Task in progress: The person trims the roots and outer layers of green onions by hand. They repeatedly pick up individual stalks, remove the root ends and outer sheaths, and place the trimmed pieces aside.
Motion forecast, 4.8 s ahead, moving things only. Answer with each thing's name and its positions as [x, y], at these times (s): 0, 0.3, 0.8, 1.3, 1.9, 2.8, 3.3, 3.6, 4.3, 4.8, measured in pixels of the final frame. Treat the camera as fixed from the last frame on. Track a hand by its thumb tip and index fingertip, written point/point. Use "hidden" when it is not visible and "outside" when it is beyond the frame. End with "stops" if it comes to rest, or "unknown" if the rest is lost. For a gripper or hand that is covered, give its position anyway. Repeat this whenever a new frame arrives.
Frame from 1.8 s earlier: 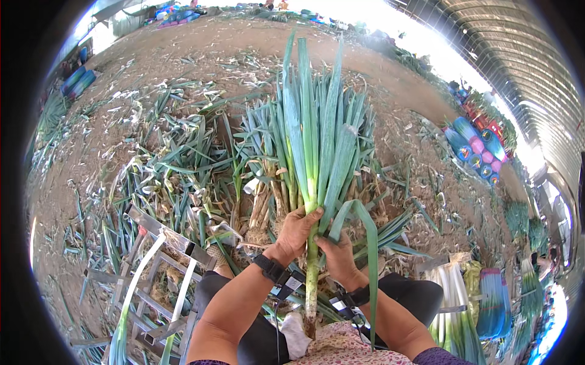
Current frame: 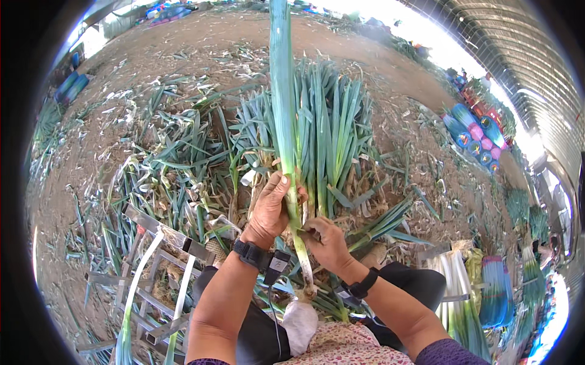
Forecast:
thick green onion with bushy roots: [289, 173] [275, 170] [291, 187] [270, 183] [235, 174] [215, 171] [229, 178] [219, 177] [187, 233] [174, 222]
left hand: [286, 175]/[296, 171] [275, 168]/[281, 164] [296, 182]/[296, 177] [286, 183]/[278, 171] [241, 157]/[238, 148] [223, 153]/[231, 159] [222, 157]/[236, 162] [213, 156]/[224, 160] [183, 210]/[188, 217] [167, 195]/[174, 205]
right hand: [305, 235]/[306, 226] [299, 259]/[303, 250] [299, 236]/[306, 230] [316, 259]/[318, 259] [331, 277]/[328, 273] [351, 317]/[352, 311] [299, 272]/[282, 259] [356, 314]/[347, 307] [335, 327]/[329, 319] [328, 317]/[325, 291]

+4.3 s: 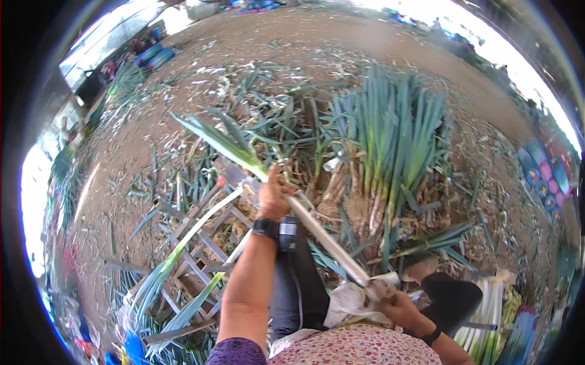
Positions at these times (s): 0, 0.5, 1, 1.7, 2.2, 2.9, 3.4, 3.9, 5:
thick green onion with bushy roots: [274, 185] [266, 173] [258, 187] outside hidden hidden hidden hidden hidden
slender long-leaved green onion: [424, 246] [424, 246] [424, 246] [424, 246] [424, 246] [422, 251] [427, 224] [376, 179] [383, 182]
left hand: [277, 165]/[279, 172] [266, 150]/[270, 159] [262, 169]/[265, 177] outside [123, 288]/[117, 277] [365, 180]/[366, 184] [380, 193]/[381, 195] [378, 171]/[393, 182] [388, 189]/[395, 193]
right hand: [375, 305]/[372, 297] [374, 288]/[379, 264] [410, 309]/[403, 311] [404, 271]/[402, 269] [402, 254]/[400, 257] [398, 260]/[391, 262] [408, 231]/[408, 229] [372, 228]/[370, 216] [383, 211]/[388, 199]

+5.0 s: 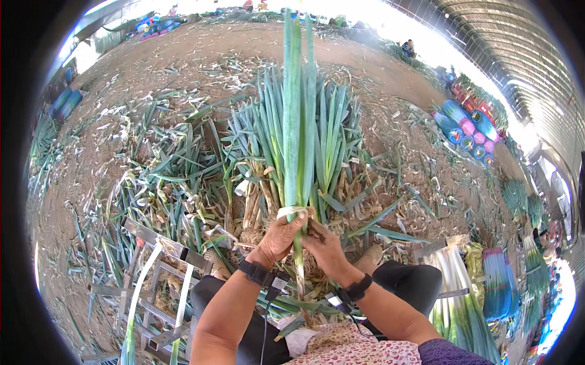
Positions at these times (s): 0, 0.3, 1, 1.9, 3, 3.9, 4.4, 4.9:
slender long-leaved green onion: [296, 203] [288, 204] [295, 207] [284, 204] [292, 205] [282, 204] [275, 196] [269, 198]
left hand: [302, 215]/[312, 213] [290, 202]/[301, 208] [285, 198]/[306, 199] [296, 202]/[292, 194] [291, 202]/[297, 197] [273, 191]/[285, 191] [264, 187]/[280, 183] [264, 187]/[267, 185]
right hand: [305, 237]/[307, 220] [356, 231]/[350, 231] [297, 243]/[287, 244] [293, 254]/[301, 247] [307, 247]/[305, 253] [305, 252]/[300, 245] [312, 255]/[309, 252] [290, 260]/[293, 255]

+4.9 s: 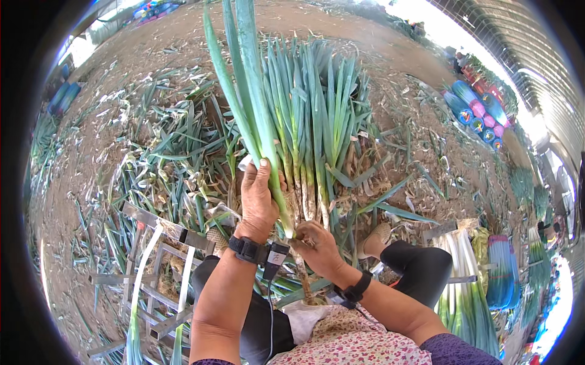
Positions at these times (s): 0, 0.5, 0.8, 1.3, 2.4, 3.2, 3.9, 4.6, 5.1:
slender long-leaved green onion: [271, 172] [236, 161] [240, 162] [250, 162] [264, 145] [243, 156] [242, 157] [268, 134] [204, 194]
left hand: [264, 159]/[268, 158] [243, 147]/[244, 145] [244, 149]/[247, 148] [261, 155]/[266, 149] [292, 182]/[294, 173] [248, 162]/[259, 150] [253, 161]/[254, 151] [253, 162]/[273, 149] [208, 200]/[226, 173]
right hand: [293, 240]/[297, 235] [329, 295]/[335, 288] [307, 258]/[313, 229] [312, 218]/[306, 212] [307, 245]/[307, 238] [304, 234]/[302, 223] [295, 240]/[296, 227] [304, 254]/[299, 255] [284, 302]/[268, 301]

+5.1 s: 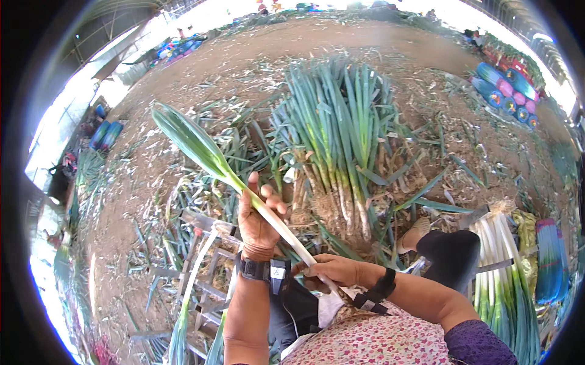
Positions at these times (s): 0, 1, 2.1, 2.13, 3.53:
slender long-leaved green onion: [241, 188] [195, 218] [197, 216] [197, 215] [182, 225]
left hand: [244, 191]/[256, 172] [212, 233]/[212, 216] [214, 229]/[215, 218] [213, 229]/[215, 219] [220, 239]/[207, 227]
right hand: [306, 274]/[295, 275] [277, 272]/[278, 266] stops

